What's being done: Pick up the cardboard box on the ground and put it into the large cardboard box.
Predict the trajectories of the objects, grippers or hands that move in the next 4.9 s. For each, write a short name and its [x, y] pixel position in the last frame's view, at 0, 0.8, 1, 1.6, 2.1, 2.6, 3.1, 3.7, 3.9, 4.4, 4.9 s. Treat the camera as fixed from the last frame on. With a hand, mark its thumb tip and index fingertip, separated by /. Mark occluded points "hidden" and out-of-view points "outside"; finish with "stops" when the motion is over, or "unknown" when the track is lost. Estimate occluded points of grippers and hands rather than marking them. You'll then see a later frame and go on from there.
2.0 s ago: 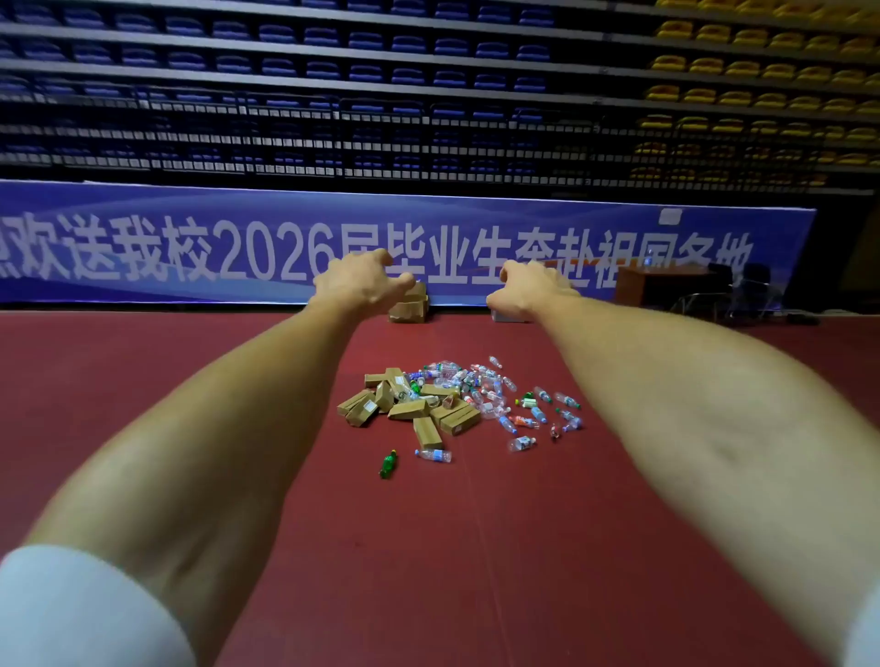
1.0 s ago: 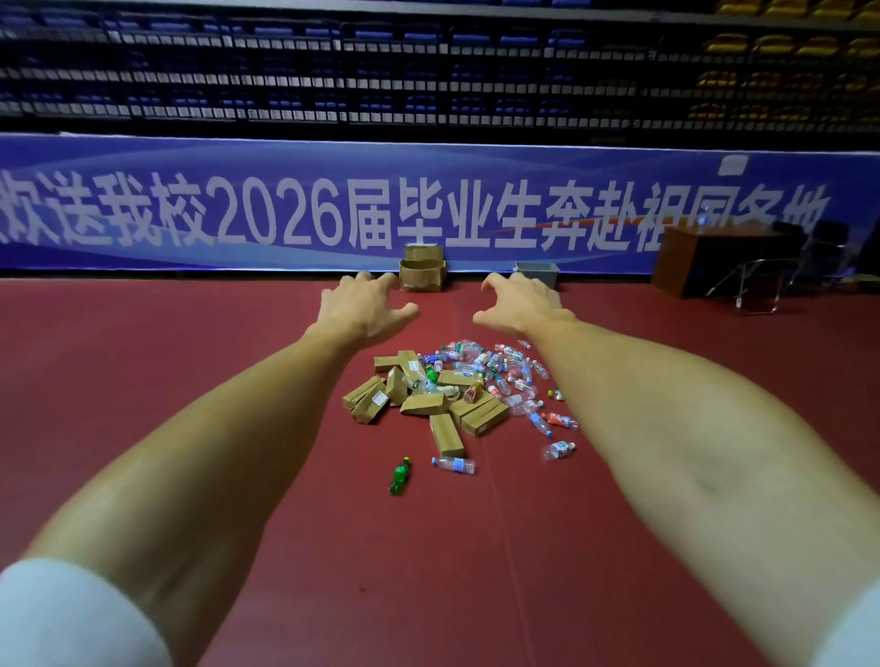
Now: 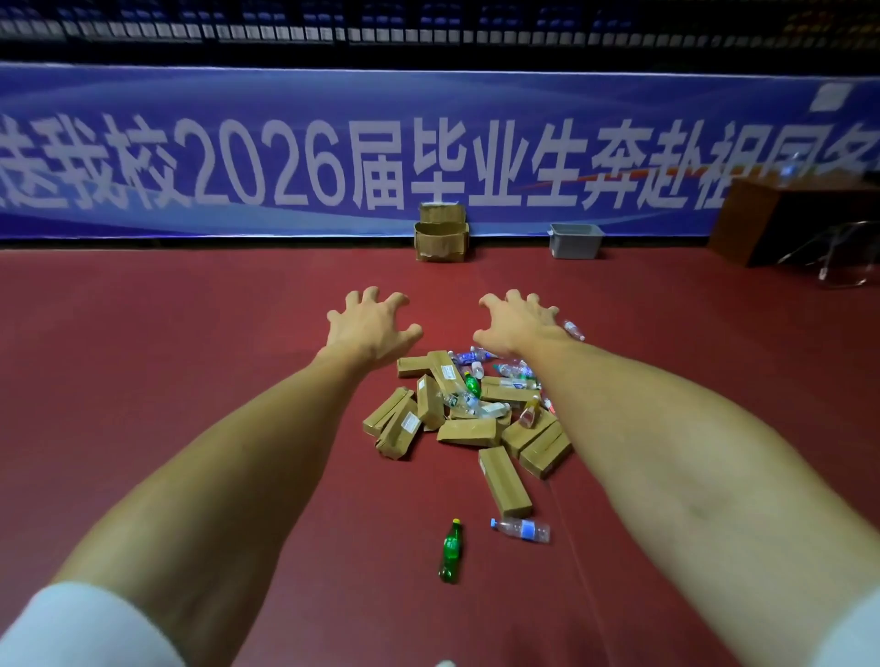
left hand: [419, 325]/[404, 296] [372, 230]/[366, 217] [358, 225]/[355, 213] [353, 204]/[354, 194] [357, 198]/[360, 192] [384, 204]/[391, 200] [422, 236]/[430, 235] [421, 281]/[434, 283] [421, 311]/[434, 313] [422, 366]/[437, 365] [423, 372]/[436, 370]
right hand: [479, 334]/[483, 302] [408, 241]/[415, 229] [387, 231]/[396, 219] [374, 208]/[384, 200] [373, 204]/[383, 200] [394, 209]/[406, 208] [427, 243]/[441, 243] [418, 291]/[433, 296] [418, 320]/[432, 325] [422, 373]/[437, 377] [419, 378]/[436, 384]

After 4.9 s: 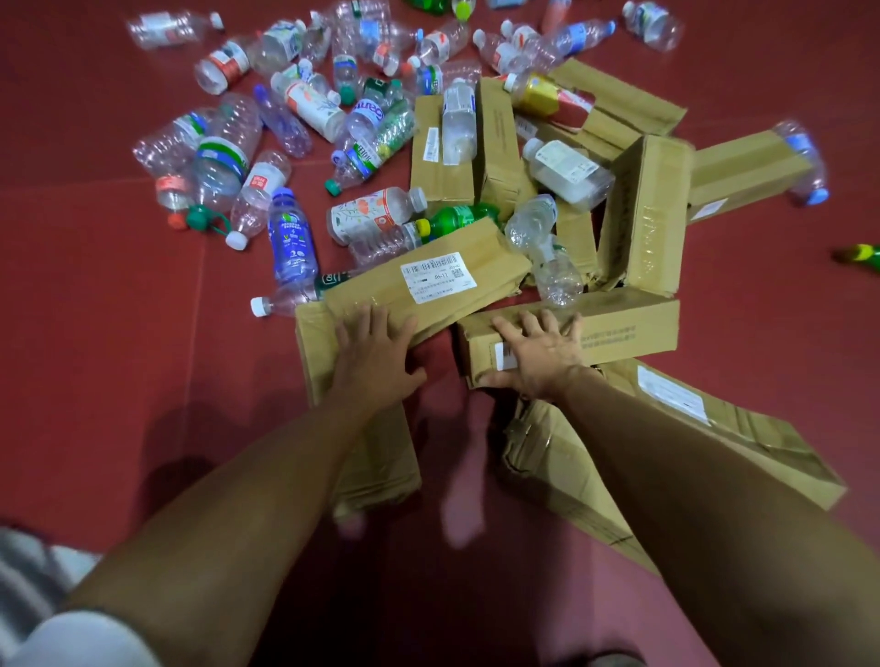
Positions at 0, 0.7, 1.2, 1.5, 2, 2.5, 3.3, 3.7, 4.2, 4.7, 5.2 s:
long cardboard box with large shipping label: [426, 287] [428, 291] [419, 282] [357, 274] [331, 301] [335, 297] [189, 79] hidden hidden hidden hidden
long cardboard box with small barcode label: [569, 338] [569, 338] [570, 337] [513, 325] [487, 345] [488, 348] [481, 203] hidden hidden hidden hidden
left hand: [424, 367]/[413, 318] [414, 371]/[409, 318] [393, 336]/[401, 295] [348, 335]/[343, 286] [350, 370]/[336, 328] [365, 368]/[338, 318] [192, 128]/[180, 87] unknown
right hand: [477, 376]/[494, 311] [495, 372]/[497, 315] [494, 358]/[491, 314] [433, 332]/[445, 291] [409, 344]/[418, 293] [429, 352]/[433, 306] [389, 134]/[417, 89] unknown

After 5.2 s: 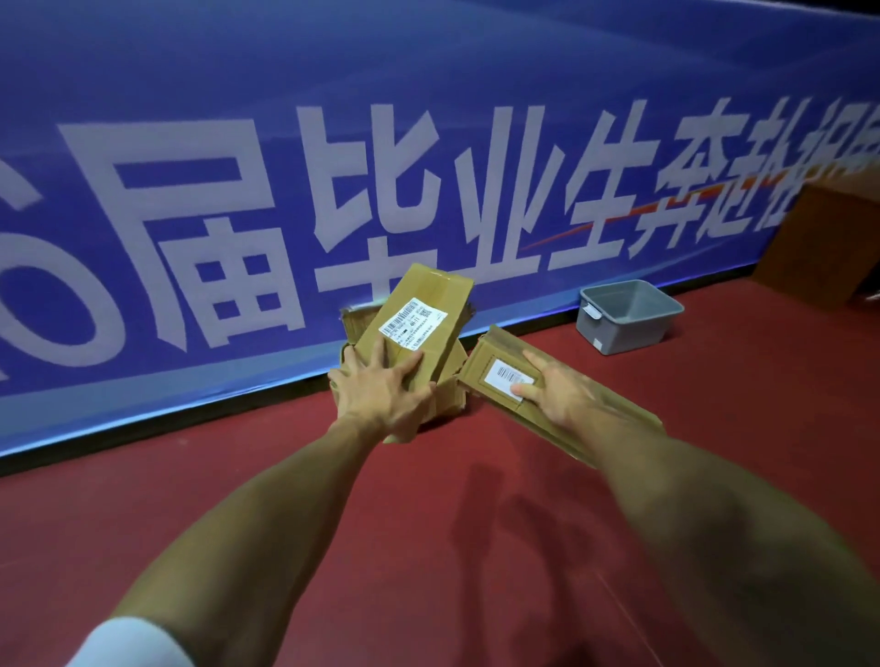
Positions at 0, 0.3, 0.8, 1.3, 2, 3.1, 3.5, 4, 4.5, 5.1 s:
long cardboard box with large shipping label: [413, 341] [405, 263] [364, 216] [365, 236] [366, 351] [379, 378] [384, 386] [382, 392] stops
long cardboard box with small barcode label: [555, 396] [519, 309] [452, 253] [429, 256] [411, 348] [420, 364] [422, 365] [418, 376] stops
left hand: [434, 379]/[418, 351] [424, 295]/[408, 278] [380, 240]/[369, 230] [379, 251]/[366, 247] [381, 357]/[366, 352] [395, 382]/[375, 373] [398, 377]/[380, 369] [395, 387]/[378, 376] stops
right hand: [507, 385]/[524, 348] [483, 297]/[494, 273] [421, 245]/[428, 228] [404, 254]/[403, 241] [394, 353]/[390, 343] [405, 370]/[400, 359] [407, 372]/[401, 361] [411, 384]/[410, 372] stops

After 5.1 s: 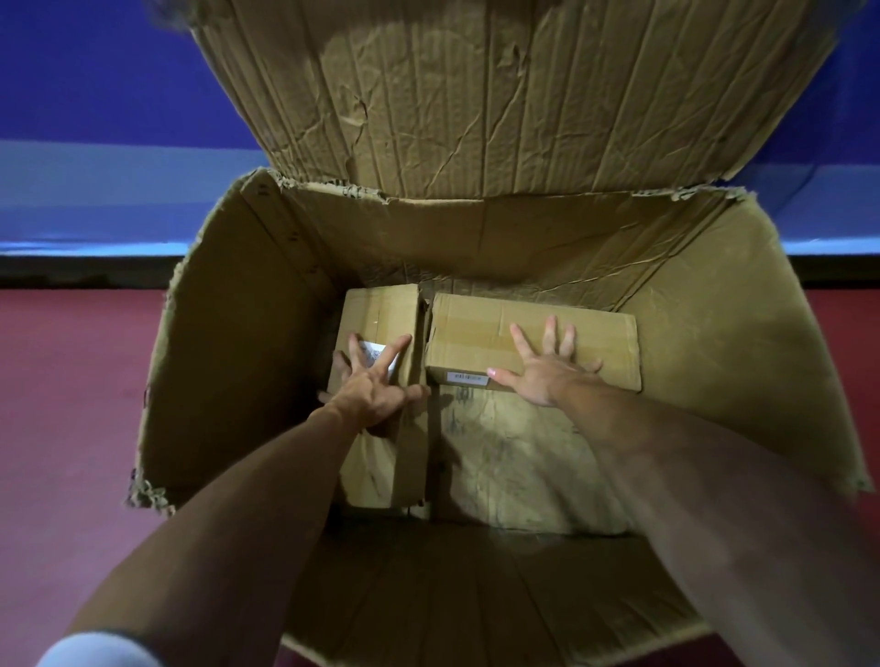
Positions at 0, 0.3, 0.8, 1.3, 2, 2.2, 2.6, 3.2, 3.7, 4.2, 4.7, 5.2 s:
long cardboard box with large shipping label: [378, 396] [377, 393] [348, 392] [343, 392] [366, 420] [366, 420] [366, 420] hidden hidden hidden hidden hidden
long cardboard box with small barcode label: [533, 345] [532, 347] [528, 344] [531, 342] [551, 328] [551, 328] [551, 328] hidden hidden hidden hidden hidden
left hand: [427, 392]/[409, 333] [427, 394]/[376, 337] [402, 397]/[359, 341] [397, 399]/[358, 338] unknown

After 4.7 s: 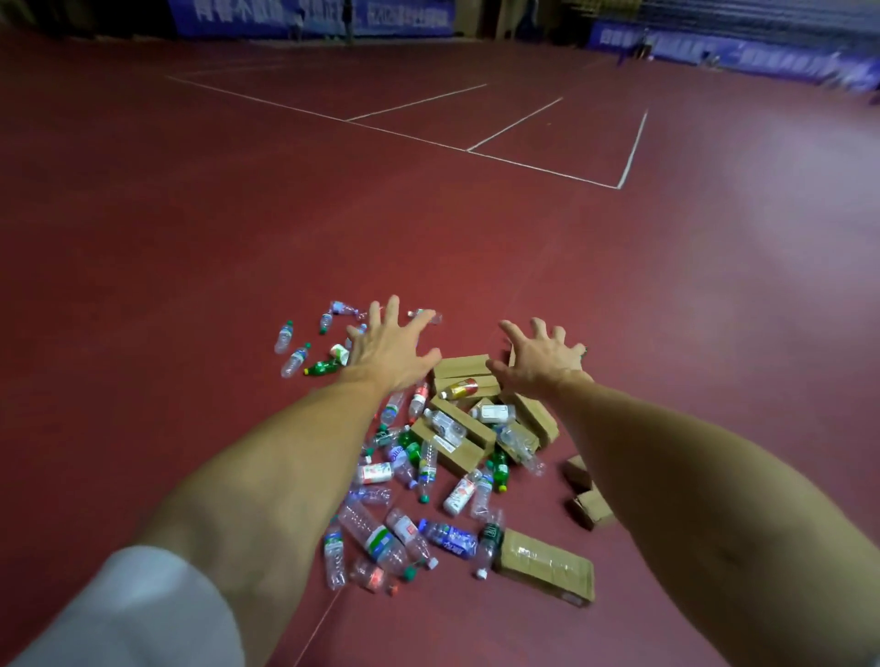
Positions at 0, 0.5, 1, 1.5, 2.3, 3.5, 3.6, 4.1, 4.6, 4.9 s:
plain taped cardboard box: [546, 567] [546, 567] [546, 567] [546, 567] [546, 567] [546, 567] [546, 567] [557, 537] [564, 528] [563, 528]
worn cardboard box with torn end: [594, 507] [594, 507] [594, 507] [594, 507] [594, 507] [594, 507] [594, 507] [594, 507] [607, 495] [604, 495]
left hand: [436, 347]/[429, 308] [609, 346]/[595, 311] [676, 305]/[661, 280] [684, 281]/[666, 259] [630, 438]/[611, 420] [576, 558]/[546, 552] [577, 558]/[545, 553] [596, 535]/[565, 525] [604, 531]/[572, 519] [606, 531]/[575, 518]
right hand: [486, 358]/[502, 318] [655, 357]/[659, 325] [699, 327]/[703, 301] [711, 294]/[709, 272] [640, 433]/[625, 411] [574, 537]/[553, 511] [573, 538]/[552, 512] [587, 508]/[575, 481] [616, 520]/[598, 488] [615, 519]/[598, 489]

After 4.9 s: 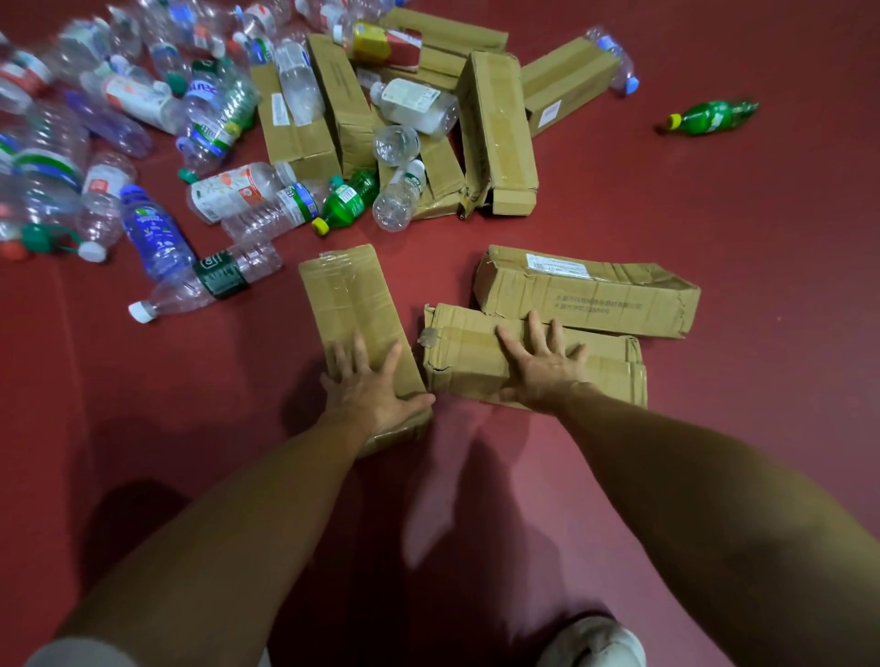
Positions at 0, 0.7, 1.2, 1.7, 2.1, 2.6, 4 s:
plain taped cardboard box: [364, 345] [352, 340] [354, 342] [356, 344] [356, 343] [335, 316] hidden
worn cardboard box with torn end: [533, 360] [499, 376] [482, 390] [482, 391] [481, 391] [470, 342] hidden
left hand: [434, 397]/[395, 338] [401, 404]/[379, 335] [399, 394]/[377, 341] [406, 389]/[376, 339] [401, 392]/[376, 339] [379, 361]/[358, 313] unknown
right hand: [487, 396]/[499, 324] [452, 375]/[465, 323] [459, 397]/[462, 331] [463, 407]/[448, 346] [470, 415]/[448, 347] [451, 353]/[464, 284] unknown

